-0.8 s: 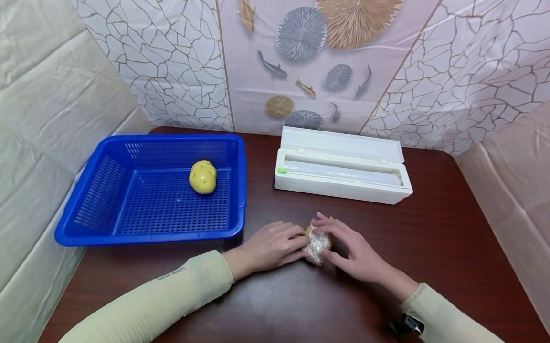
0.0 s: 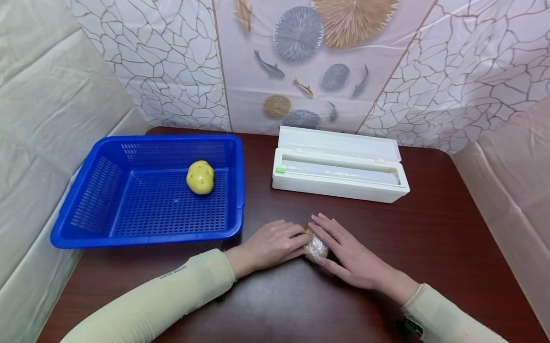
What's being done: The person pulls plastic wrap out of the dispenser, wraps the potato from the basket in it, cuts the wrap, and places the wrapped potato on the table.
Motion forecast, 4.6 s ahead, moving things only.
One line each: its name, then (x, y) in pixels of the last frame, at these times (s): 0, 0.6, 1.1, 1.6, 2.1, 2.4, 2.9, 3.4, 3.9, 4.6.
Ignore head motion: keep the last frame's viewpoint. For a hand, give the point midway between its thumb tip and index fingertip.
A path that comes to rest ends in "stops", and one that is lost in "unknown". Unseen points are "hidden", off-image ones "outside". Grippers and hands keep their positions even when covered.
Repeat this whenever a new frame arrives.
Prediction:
brown potato in plastic wrap: (316, 243) (316, 243) (316, 241) (316, 240) (315, 236) (315, 235) (311, 232) (301, 237) (275, 255) (257, 263)
left hand: (315, 243) (311, 243) (316, 241) (318, 248) (319, 240) (318, 238) (313, 231) (303, 230) (275, 243) (255, 251)
right hand: (319, 240) (325, 233) (326, 228) (331, 219) (332, 216) (332, 216) (328, 224) (327, 228) (324, 226) (322, 226)

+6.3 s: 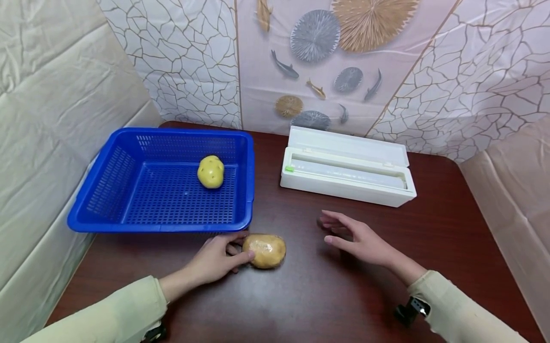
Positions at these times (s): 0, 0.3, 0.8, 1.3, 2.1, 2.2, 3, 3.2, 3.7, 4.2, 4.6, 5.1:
left hand: (258, 243) (257, 242) (240, 259) (280, 243) (326, 172) (328, 172) (321, 178) stops
right hand: (328, 224) (328, 223) (337, 218) (348, 211) (381, 181) (382, 179) (382, 189) (384, 192) stops

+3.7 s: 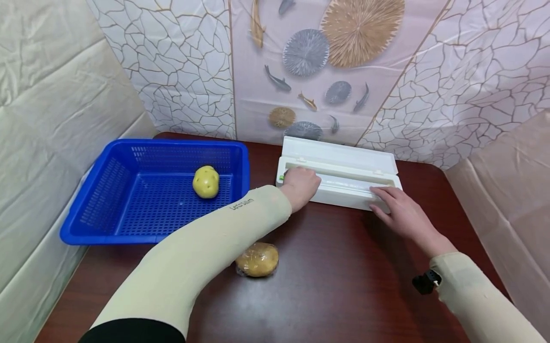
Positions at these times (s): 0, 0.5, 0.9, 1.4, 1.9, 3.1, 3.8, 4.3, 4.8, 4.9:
clear plastic wrap sheet: hidden hidden hidden hidden (345, 183) (347, 170) (353, 156) (358, 150) (362, 144) (363, 144)
left hand: (315, 186) (316, 185) (314, 183) (315, 182) (316, 175) (318, 146) (328, 122) (331, 115) (331, 103) (330, 102)
right hand: (375, 199) (376, 195) (376, 195) (377, 196) (378, 196) (388, 165) (406, 144) (420, 134) (432, 123) (433, 121)

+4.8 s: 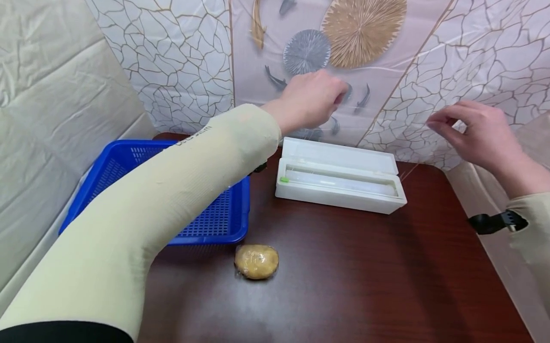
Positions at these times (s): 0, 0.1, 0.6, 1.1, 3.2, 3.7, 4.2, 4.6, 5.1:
clear plastic wrap sheet: (363, 146) (365, 145) (368, 141) (373, 137) (345, 242) (341, 244) (340, 244) stops
left hand: (332, 104) (332, 103) (340, 97) (345, 90) unknown
right hand: (434, 124) (435, 122) (448, 118) (462, 109) (392, 295) (386, 287) (393, 287) (386, 286) (381, 284)

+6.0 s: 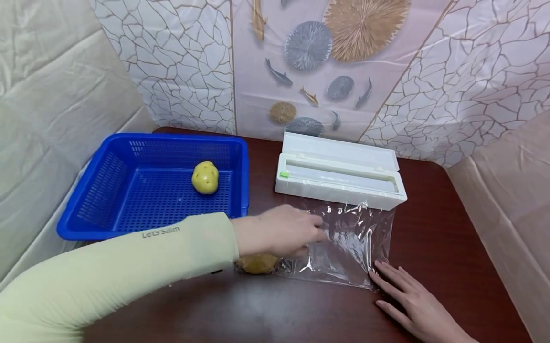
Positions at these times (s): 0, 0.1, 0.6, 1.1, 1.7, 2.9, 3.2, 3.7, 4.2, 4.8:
yellow potato: (205, 177) (205, 177) (205, 177) (205, 177) (205, 177) (209, 179) (210, 177) (220, 160) (267, 162) (330, 196)
left hand: (317, 245) (313, 234) (257, 182) (219, 178) (217, 180) (218, 186) (217, 184) (230, 167) (275, 168) (335, 200)

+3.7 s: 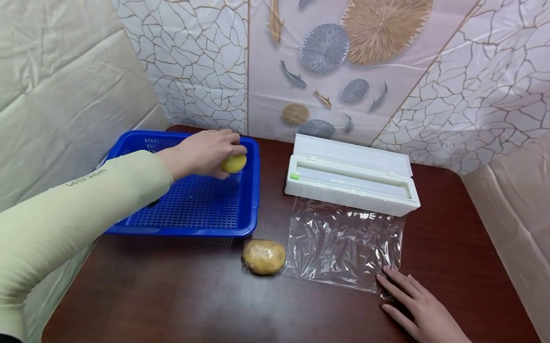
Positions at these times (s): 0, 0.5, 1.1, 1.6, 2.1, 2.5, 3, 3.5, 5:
yellow potato: (233, 160) (280, 164) (342, 200) (362, 219) (361, 231) (356, 233) (355, 235) (352, 236) (344, 233)
left hand: (242, 167) (287, 170) (346, 204) (364, 224) (364, 235) (361, 237) (361, 238) (360, 235) (315, 278)
right hand: (382, 290) (383, 290) (384, 290) (385, 291) (385, 289) (384, 286) (384, 285) (385, 284) (395, 279)

